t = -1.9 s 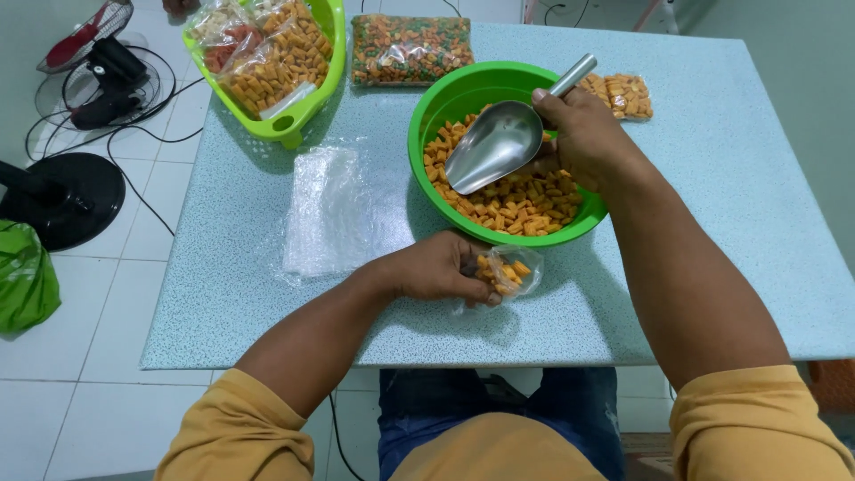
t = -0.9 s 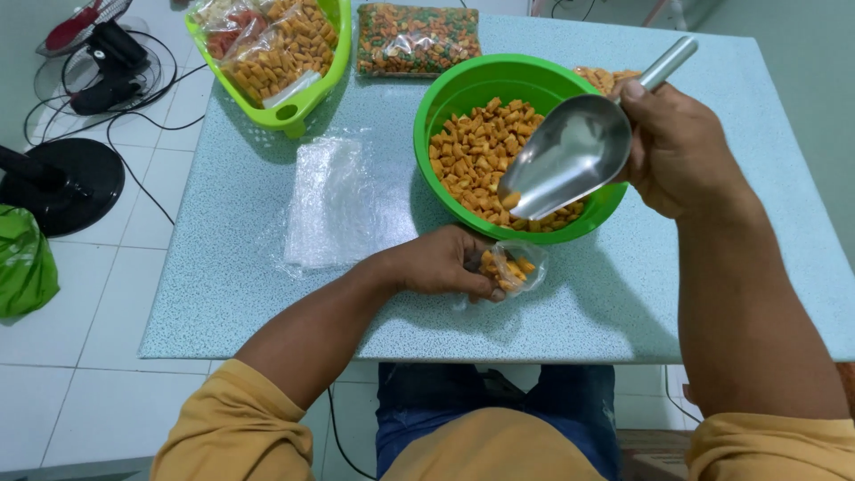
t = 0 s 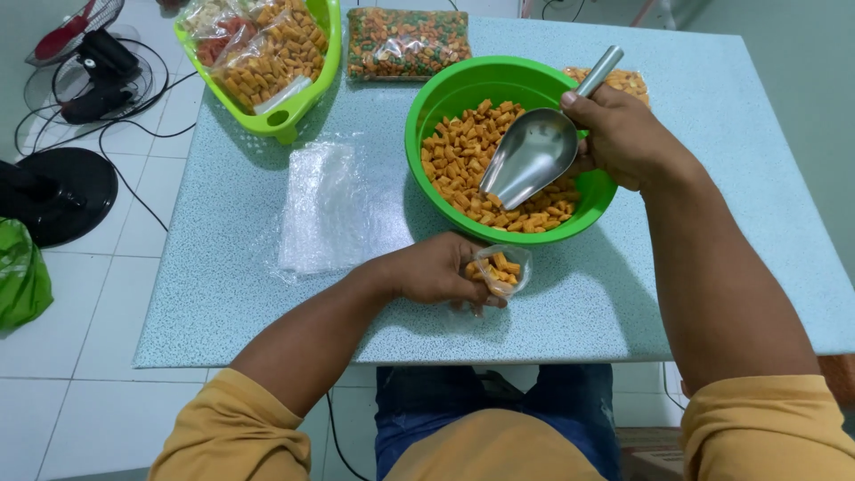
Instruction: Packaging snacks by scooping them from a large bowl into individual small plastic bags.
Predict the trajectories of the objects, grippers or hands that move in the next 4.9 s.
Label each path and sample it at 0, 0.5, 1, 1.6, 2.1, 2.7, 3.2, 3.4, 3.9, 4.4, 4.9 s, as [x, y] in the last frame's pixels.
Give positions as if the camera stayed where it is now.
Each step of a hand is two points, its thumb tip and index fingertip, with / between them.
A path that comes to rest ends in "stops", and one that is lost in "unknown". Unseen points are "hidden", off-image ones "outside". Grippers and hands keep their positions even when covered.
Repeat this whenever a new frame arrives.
metal scoop: [541, 144] [534, 147] [530, 149] [526, 156] [532, 153] [567, 139] [517, 148] [514, 146] [516, 149] [519, 155] [578, 169]
right hand: [566, 95]/[559, 108] [554, 99]/[551, 110] [553, 102]/[541, 112] [551, 107]/[537, 114] [561, 103]/[550, 120] [604, 85]/[599, 94] [543, 98]/[543, 112] [542, 95]/[536, 108] [538, 101]/[536, 111] [549, 109]/[538, 120] [611, 110]/[595, 112]

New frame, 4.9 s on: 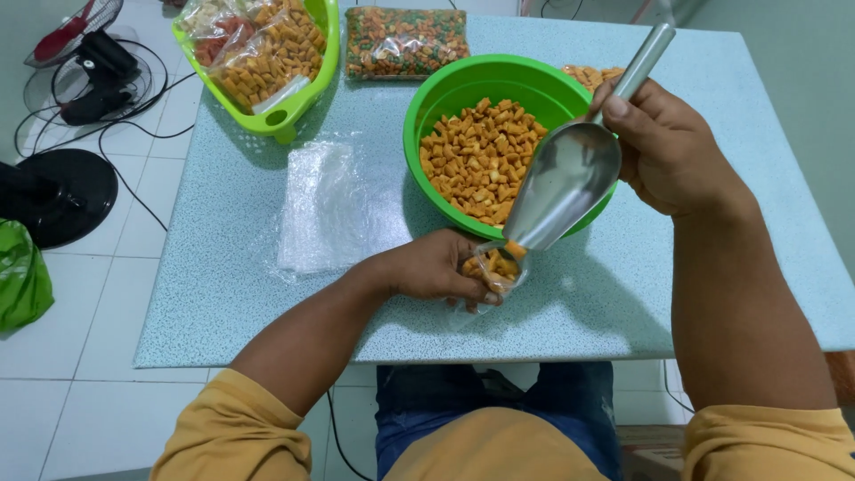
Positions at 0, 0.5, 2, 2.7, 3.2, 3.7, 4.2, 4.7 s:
metal scoop: [576, 166] [523, 127] [513, 135] [581, 167] [523, 121] [507, 132] [520, 141] [506, 139]
right hand: [608, 106]/[591, 109] [557, 79]/[551, 87] [540, 90]/[535, 106] [620, 113]/[609, 109] [555, 73]/[554, 88] [532, 83]/[529, 97] [539, 87]/[538, 100] [524, 86]/[526, 100]

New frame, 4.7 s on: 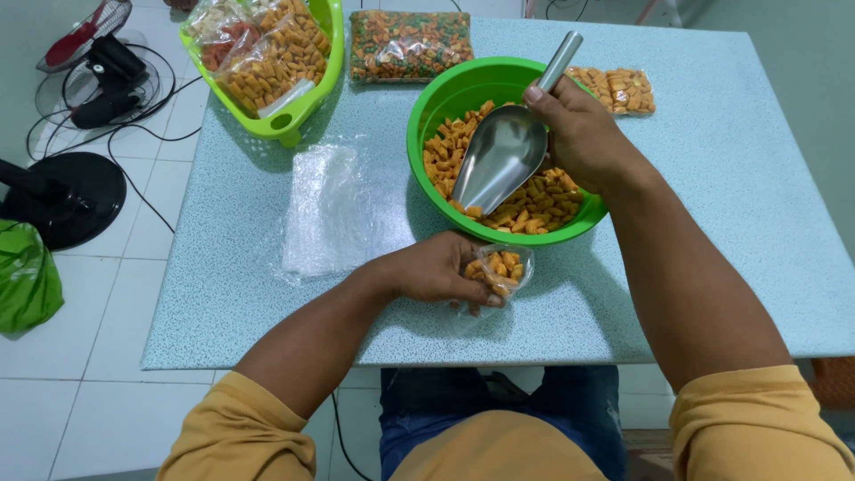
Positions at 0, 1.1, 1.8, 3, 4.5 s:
metal scoop: [510, 143] [540, 155] [560, 142] [532, 145] [560, 161]
left hand: [496, 307]/[498, 299] [494, 308]/[504, 292] [495, 307]/[500, 298] [495, 310]/[499, 299] [512, 306]/[527, 275]
right hand: [528, 90]/[530, 105] [569, 102]/[559, 118] [593, 91]/[591, 98] [553, 95]/[556, 110] [586, 185]/[591, 147]

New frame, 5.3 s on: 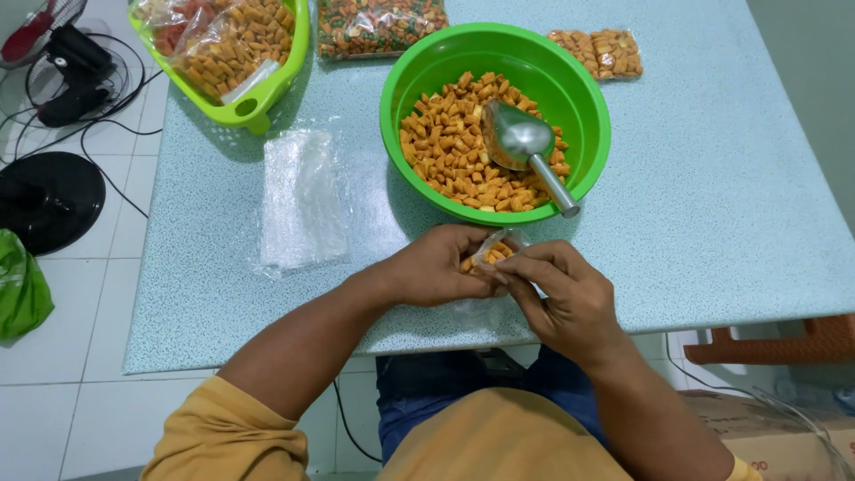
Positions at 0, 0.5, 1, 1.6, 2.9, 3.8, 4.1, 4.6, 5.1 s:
metal scoop: [524, 143] [524, 143] [524, 143] [524, 143] [524, 143] [521, 142] [547, 90] [503, 47] [475, 72]
small clear plastic bag of orange snacks: [493, 258] [493, 273] [489, 275] [492, 295] [485, 285] [495, 278] [495, 278] [491, 273] [487, 264]
left hand: [507, 290]/[525, 256] [499, 302]/[521, 269] [496, 305]/[512, 285] [489, 325]/[523, 292] [491, 319]/[500, 296] [490, 315]/[516, 283] [487, 317]/[511, 284] [485, 312]/[510, 274] [484, 302]/[485, 282]
right hand: [506, 266]/[500, 257] [518, 267]/[511, 262] [516, 267]/[508, 264] [533, 265]/[513, 242] [515, 297]/[505, 267] [554, 229]/[540, 201] [574, 75]/[576, 63] outside/[520, 0] [481, 19]/[483, 26]

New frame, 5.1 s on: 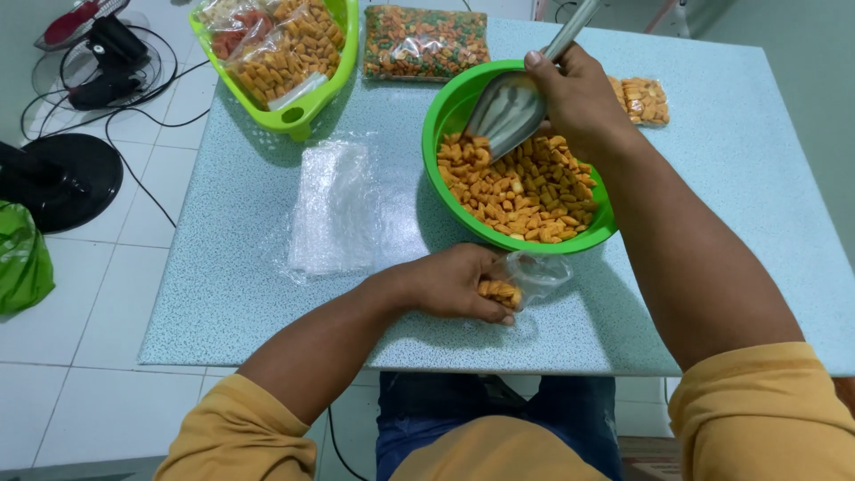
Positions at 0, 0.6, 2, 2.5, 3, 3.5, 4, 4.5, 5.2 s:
metal scoop: [516, 103] [545, 113] [546, 120] [540, 139] [584, 136] [600, 142] [532, 136] [522, 155] [555, 148]
right hand: [531, 56]/[530, 62] [570, 63]/[572, 87] [569, 69]/[572, 76] [554, 90]/[554, 110] [608, 81]/[611, 100] [636, 85]/[629, 92] [545, 84]/[548, 100] [530, 105]/[532, 115] [566, 87]/[564, 103]

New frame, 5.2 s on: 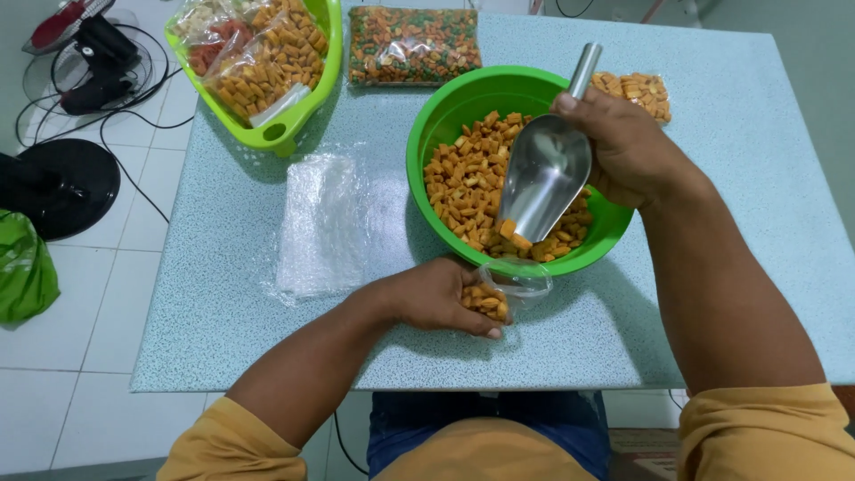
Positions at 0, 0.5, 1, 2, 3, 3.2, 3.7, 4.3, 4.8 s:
metal scoop: [548, 163] [578, 145] [491, 152] [525, 168] [507, 148] [519, 160] [504, 172] [546, 161] [541, 154]
small clear plastic bag of orange snacks: [497, 295] [503, 296] [494, 310] [468, 312] stops
left hand: [495, 337]/[502, 312] [500, 336]/[509, 311] [504, 353]/[515, 308] [482, 358]/[494, 313] [483, 358]/[491, 283] [483, 357]/[491, 286] stops
right hand: [557, 103]/[556, 118] [612, 85]/[605, 87] [512, 102]/[511, 113] [552, 118]/[546, 127] [523, 99]/[523, 103] [533, 110]/[532, 120] [515, 123]/[513, 133] [561, 106]/[565, 116] [559, 101]/[560, 106]

